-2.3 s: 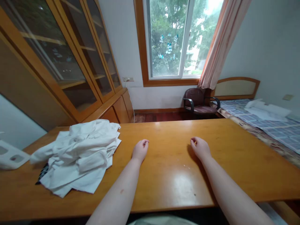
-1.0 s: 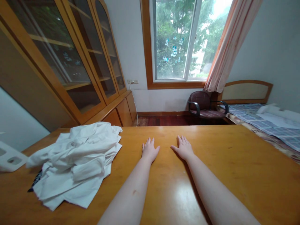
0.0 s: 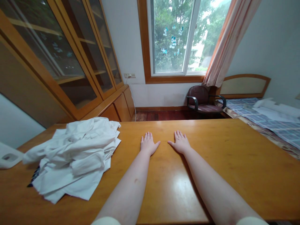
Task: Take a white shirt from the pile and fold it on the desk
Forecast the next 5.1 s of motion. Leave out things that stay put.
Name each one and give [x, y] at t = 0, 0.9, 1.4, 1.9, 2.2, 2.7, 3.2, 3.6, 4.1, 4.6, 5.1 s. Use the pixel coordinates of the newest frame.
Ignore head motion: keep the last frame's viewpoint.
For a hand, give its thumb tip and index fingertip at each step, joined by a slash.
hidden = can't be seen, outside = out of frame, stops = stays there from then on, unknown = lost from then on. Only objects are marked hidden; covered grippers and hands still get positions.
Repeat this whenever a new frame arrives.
white collared shirt: [84, 149] [84, 149] [84, 149] [84, 149] [86, 145] [97, 143] [137, 148] [139, 148] [161, 155] [165, 151] [164, 151]

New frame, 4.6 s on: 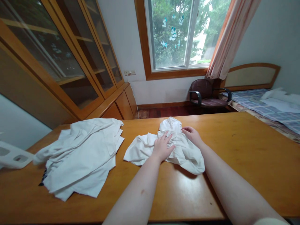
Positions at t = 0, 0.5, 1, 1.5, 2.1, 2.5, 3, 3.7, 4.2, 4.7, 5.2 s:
white collared shirt: [169, 148] [168, 148] [168, 142] [167, 141] [166, 144] [167, 145] [167, 144] [167, 152] [168, 153] [168, 148] [165, 149]
left hand: [174, 146]/[173, 135] [162, 135]/[161, 136] [145, 132]/[145, 128] [131, 131]/[129, 127] [161, 139]/[164, 135] [164, 141]/[163, 131] [163, 145]/[158, 137] [163, 143]/[161, 147] [163, 145]/[162, 137] [160, 142]/[159, 139] [150, 134]/[143, 129]
right hand: [182, 130]/[182, 130] [182, 133]/[183, 130] [186, 129]/[188, 128] [187, 127]/[188, 127] [174, 146]/[174, 125] [186, 129]/[180, 127] unknown

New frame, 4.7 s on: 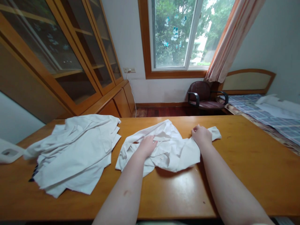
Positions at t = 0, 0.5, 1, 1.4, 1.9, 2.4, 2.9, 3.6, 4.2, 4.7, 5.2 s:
white collared shirt: [164, 147] [162, 148] [165, 151] [173, 138] [174, 145] [172, 155] [172, 157] [175, 155] [177, 156] [178, 147] [179, 147]
left hand: [156, 141]/[156, 138] [147, 133]/[140, 127] [158, 138]/[160, 135] [161, 141]/[158, 139] [163, 144]/[161, 137] [160, 146]/[156, 135] [164, 149]/[164, 140] [163, 148]/[162, 137] [165, 148]/[162, 137] [163, 143]/[157, 134] [160, 142]/[165, 141]
right hand: [194, 131]/[193, 131] [182, 133]/[183, 129] [180, 139]/[179, 140] [188, 135]/[191, 127] [182, 141]/[179, 140] [181, 131]/[180, 133] [173, 137]/[173, 133] [216, 128]/[221, 126] [182, 136]/[184, 132] [192, 127]/[191, 130] [186, 135]/[188, 124]

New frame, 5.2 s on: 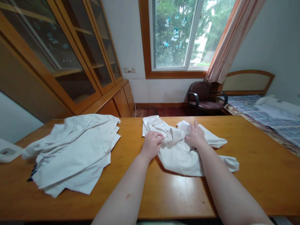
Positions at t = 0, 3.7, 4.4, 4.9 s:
white collared shirt: [179, 147] [166, 150] [161, 151] [163, 150]
left hand: [159, 142]/[165, 141] [149, 130]/[142, 127] [131, 132]/[130, 129] unknown
right hand: [186, 135]/[188, 124] [184, 137]/[187, 130] [194, 132]/[195, 129] [188, 140]/[186, 138]

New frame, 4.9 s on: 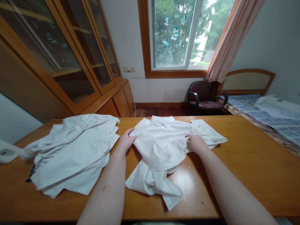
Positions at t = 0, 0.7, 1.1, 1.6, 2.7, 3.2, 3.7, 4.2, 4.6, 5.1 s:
right hand: [188, 140]/[186, 138] [190, 141]/[185, 137] [183, 141]/[180, 133] [189, 132]/[188, 132] [171, 153]/[169, 150] [179, 143]/[180, 145] [182, 144]/[183, 136] [202, 133]/[206, 129] [202, 136]/[206, 138] [202, 136]/[201, 131]

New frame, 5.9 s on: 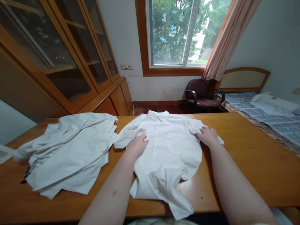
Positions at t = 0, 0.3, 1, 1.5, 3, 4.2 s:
white collared shirt: [165, 152] [166, 151] [167, 150] [170, 148] [166, 145] [164, 145]
left hand: [148, 140]/[147, 137] [150, 142]/[149, 137] [144, 134]/[146, 134] [144, 141]/[139, 139] [130, 137]/[133, 134] [150, 141]/[148, 132]
right hand: [199, 132]/[201, 128] [192, 130]/[195, 125] [185, 137]/[185, 130] [194, 132]/[197, 129] [198, 131]/[200, 129] [196, 137]/[194, 138]

